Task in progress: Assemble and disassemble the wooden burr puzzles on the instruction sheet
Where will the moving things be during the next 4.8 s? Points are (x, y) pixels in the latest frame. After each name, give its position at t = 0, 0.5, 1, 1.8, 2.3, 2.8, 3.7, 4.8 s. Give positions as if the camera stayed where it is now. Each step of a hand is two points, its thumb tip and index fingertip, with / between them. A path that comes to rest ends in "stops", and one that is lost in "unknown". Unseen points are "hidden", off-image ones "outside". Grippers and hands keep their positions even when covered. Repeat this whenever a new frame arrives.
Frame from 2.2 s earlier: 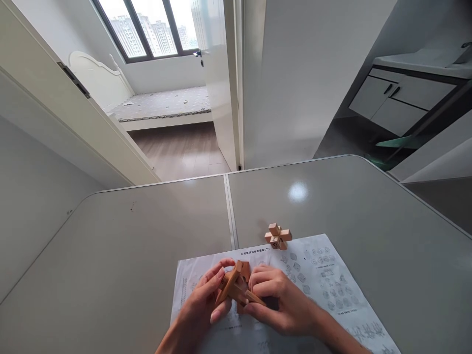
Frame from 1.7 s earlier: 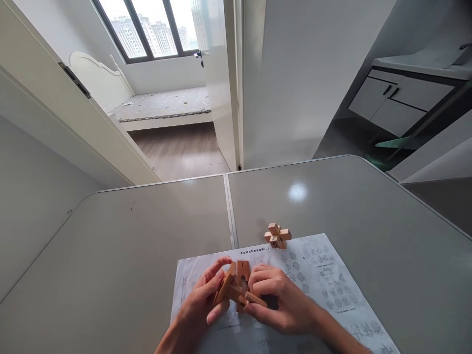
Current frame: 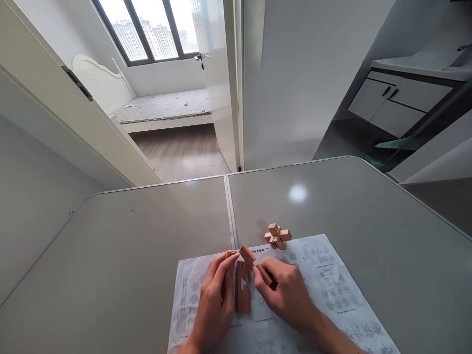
reddish-brown wooden slat with closed slot: (227, 269) (228, 273) (229, 273) (228, 274) (229, 266) (229, 259) (215, 254) (189, 266)
reddish-brown C-notched wooden slat: (243, 288) (244, 288) (245, 290) (247, 292) (249, 298) (247, 296) (232, 283) hidden
reddish-brown wooden slat with narrow notch: (255, 265) (257, 265) (254, 264) (252, 261) (252, 258) (252, 257) (240, 263) (221, 250)
left hand: (231, 271)/(241, 258) (234, 273)/(242, 258) (232, 274)/(241, 258) (231, 274)/(241, 260) (240, 280)/(252, 270) (251, 293)/(258, 263) (243, 278)/(243, 266) (216, 267)/(227, 254)
right hand: (257, 269)/(269, 288) (258, 267)/(267, 286) (257, 267)/(258, 277) (256, 268)/(265, 287) (254, 268)/(263, 287) (259, 267)/(264, 287) (269, 255)/(278, 277) (271, 250)/(268, 240)

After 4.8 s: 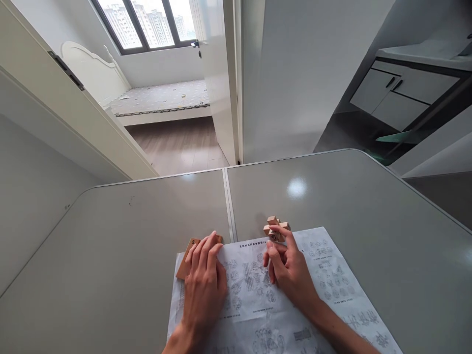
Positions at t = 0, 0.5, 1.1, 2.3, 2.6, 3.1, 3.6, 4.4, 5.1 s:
reddish-brown wooden slat with narrow notch: (218, 243) (220, 247) hidden (213, 258) stops
light wooden cross burr puzzle: (277, 229) (277, 228) (266, 233) (238, 268) (236, 268) (242, 276) (242, 281) (263, 334) (272, 334)
left hand: (213, 260)/(224, 246) (217, 258)/(226, 244) (222, 262)/(228, 248) (234, 279)/(234, 256) (236, 283)/(226, 254) (253, 299)/(242, 258) (258, 301)/(237, 262) outside/(267, 305) outside/(291, 312)
right hand: (269, 242)/(266, 232) (267, 242)/(264, 232) (262, 249)/(258, 249) (248, 298)/(250, 306) (248, 278)/(245, 271) (247, 287)/(249, 293) (248, 282)/(250, 294) outside (278, 341)/outside

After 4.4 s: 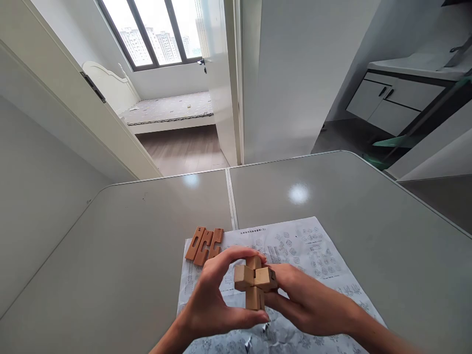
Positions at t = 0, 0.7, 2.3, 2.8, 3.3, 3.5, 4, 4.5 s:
light wooden cross burr puzzle: (255, 281) (262, 281) (265, 300) (273, 304) (280, 300) (285, 286) (272, 275) (266, 267)
left hand: (272, 324)/(258, 259) (277, 332)/(274, 256) unknown
right hand: (260, 296)/(274, 309) (266, 284)/(274, 303) (270, 311)/(263, 330) (274, 332)/outside (273, 292)/(263, 302) (275, 274)/(262, 271) (266, 274)/(267, 287) (264, 264)/(260, 271)

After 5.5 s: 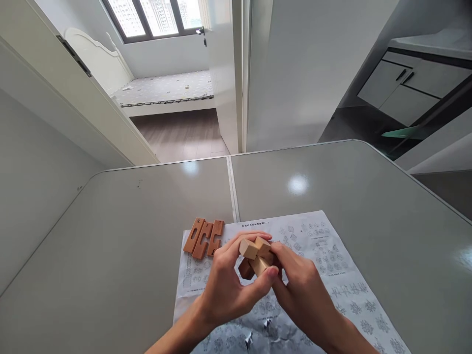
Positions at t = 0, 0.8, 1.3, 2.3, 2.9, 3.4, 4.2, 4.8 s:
light wooden cross burr puzzle: (255, 257) (255, 258) (252, 264) (269, 224) (264, 229) (251, 248) (255, 261) (261, 267)
light wooden notched block: hidden hidden hidden (249, 254) (229, 246) (225, 241) stops
left hand: (274, 268)/(273, 246) (274, 273)/(272, 246) (267, 292)/(265, 279) (256, 270)/(253, 239) (237, 252)/(241, 226) (248, 262)/(242, 275) (251, 268)/(244, 280) (251, 272)/(243, 286)
right hand: (265, 260)/(256, 256) (269, 264)/(261, 261) (257, 277)/(260, 263) (273, 218)/(275, 237) (267, 223)/(266, 240) (253, 252)/(262, 261) (266, 259)/(276, 294) (275, 275)/(273, 300)

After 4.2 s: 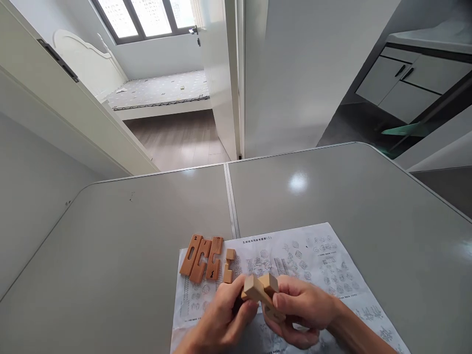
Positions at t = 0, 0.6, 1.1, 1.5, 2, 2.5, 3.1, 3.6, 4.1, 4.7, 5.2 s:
light wooden cross burr puzzle: (261, 292) (268, 299) hidden hidden hidden hidden hidden hidden hidden hidden hidden
light wooden notched block with number mark: hidden hidden (264, 256) (257, 262) (247, 262) (243, 266) stops
left hand: (257, 301)/(249, 313) (257, 301)/(249, 320) (239, 275)/(226, 300) (239, 274)/(224, 298) (239, 279)/(221, 303) (183, 268)/(170, 301) (165, 263)/(155, 288) (164, 270)/(140, 298) (167, 268)/(141, 299) (163, 274)/(142, 302) (166, 268)/(156, 293)
right hand: (275, 298)/(286, 335) (286, 322)/(284, 347) (258, 265)/(265, 277) (253, 271)/(255, 271) (251, 279)/(248, 269) (256, 280)/(249, 275) (264, 274)/(267, 289) (265, 279)/(274, 296) (265, 279)/(273, 297) (278, 287)/(278, 304) (313, 302)/(299, 274)

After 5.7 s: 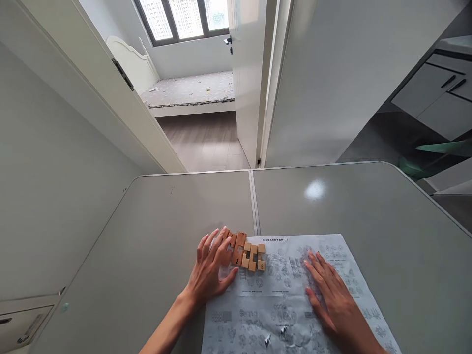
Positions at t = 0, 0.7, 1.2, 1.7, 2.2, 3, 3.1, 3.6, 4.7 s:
left hand: (233, 265)/(232, 239) (233, 265)/(242, 241) (233, 263)/(243, 241) unknown

